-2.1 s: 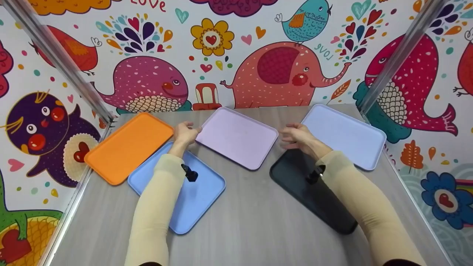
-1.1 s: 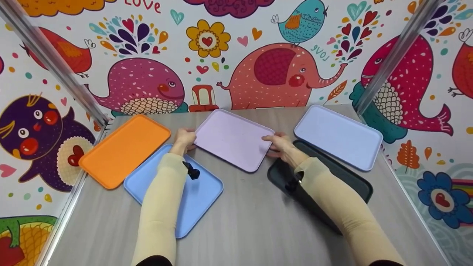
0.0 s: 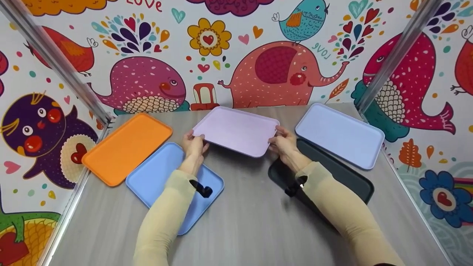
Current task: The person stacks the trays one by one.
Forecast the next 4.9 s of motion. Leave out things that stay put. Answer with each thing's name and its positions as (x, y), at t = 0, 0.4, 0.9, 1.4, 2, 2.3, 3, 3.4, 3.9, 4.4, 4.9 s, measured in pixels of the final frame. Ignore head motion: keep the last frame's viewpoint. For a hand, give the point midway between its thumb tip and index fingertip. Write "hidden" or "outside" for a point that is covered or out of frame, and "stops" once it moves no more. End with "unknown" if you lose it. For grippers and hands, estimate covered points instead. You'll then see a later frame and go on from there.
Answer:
left hand: (198, 137) (218, 142) (217, 141) (214, 139) (211, 137) (209, 138) (209, 129) (210, 131) (211, 135) stops
right hand: (271, 137) (272, 135) (271, 137) (274, 133) (278, 123) (272, 125) (266, 130) (263, 132) (262, 136) stops

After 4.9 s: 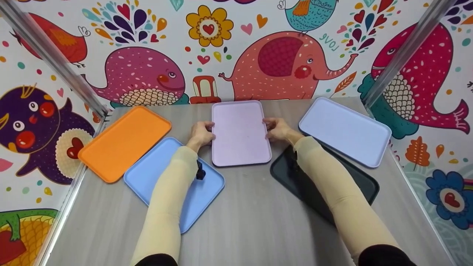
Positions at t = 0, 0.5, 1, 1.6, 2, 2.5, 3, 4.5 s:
pinkish lilac tray: (239, 133) (241, 135) (248, 137) stops
left hand: (214, 133) (213, 134) (198, 131) (177, 144) (158, 154) (139, 167) (127, 178) (123, 174)
right hand: (264, 133) (264, 133) (264, 133) (250, 140) (235, 157) (223, 176) (218, 178) (214, 183)

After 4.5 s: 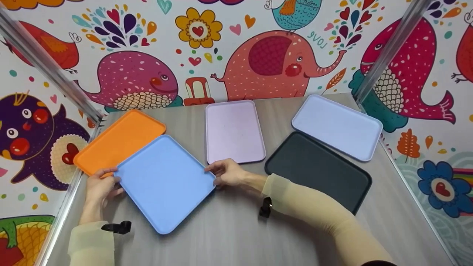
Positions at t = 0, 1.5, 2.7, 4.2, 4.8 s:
medium blue tray: (166, 182) (178, 144) (202, 137) (232, 131) (234, 131)
left hand: (119, 177) (142, 143) (168, 130) (204, 128) (205, 128)
right hand: (209, 182) (213, 143) (231, 124) (258, 127) (259, 128)

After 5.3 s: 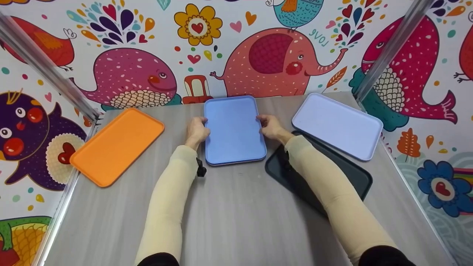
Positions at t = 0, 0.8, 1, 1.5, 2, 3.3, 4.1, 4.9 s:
black tray: (303, 182) (303, 182) (303, 182) (303, 182) (303, 182) (315, 178) (315, 178) (321, 164)
left hand: (206, 128) (207, 129) (208, 128) (219, 120) (251, 129) (284, 145) (284, 146) (281, 132)
right hand: (259, 127) (258, 131) (258, 134) (266, 139) (290, 154) (365, 184) (366, 186) (372, 168)

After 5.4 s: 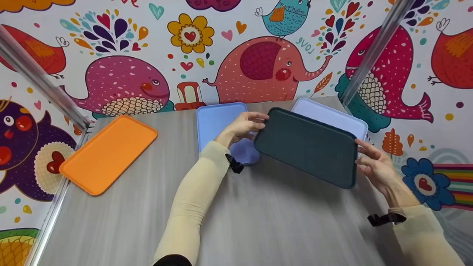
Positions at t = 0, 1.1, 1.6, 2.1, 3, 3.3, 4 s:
black tray: (307, 147) (302, 113) (300, 112) (298, 109) (275, 117) (266, 121) (246, 123)
left hand: (267, 125) (258, 117) (259, 118) (258, 117) (242, 108) (237, 113) (215, 126)
right hand: (355, 150) (343, 133) (315, 131) (314, 128) (308, 123) (300, 122) (274, 120)

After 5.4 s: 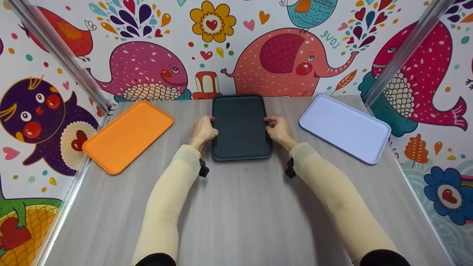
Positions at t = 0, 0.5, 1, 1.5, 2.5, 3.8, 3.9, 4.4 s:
orange tray: (129, 137) (129, 137) (129, 137) (129, 137) (129, 137) (133, 133) (133, 133) (135, 126)
left hand: (214, 128) (213, 130) (200, 127) (173, 131) (99, 156) (99, 156) (100, 155) (102, 149)
right hand: (266, 127) (265, 127) (262, 123) (238, 122) (186, 118) (171, 121) (172, 121) (176, 117)

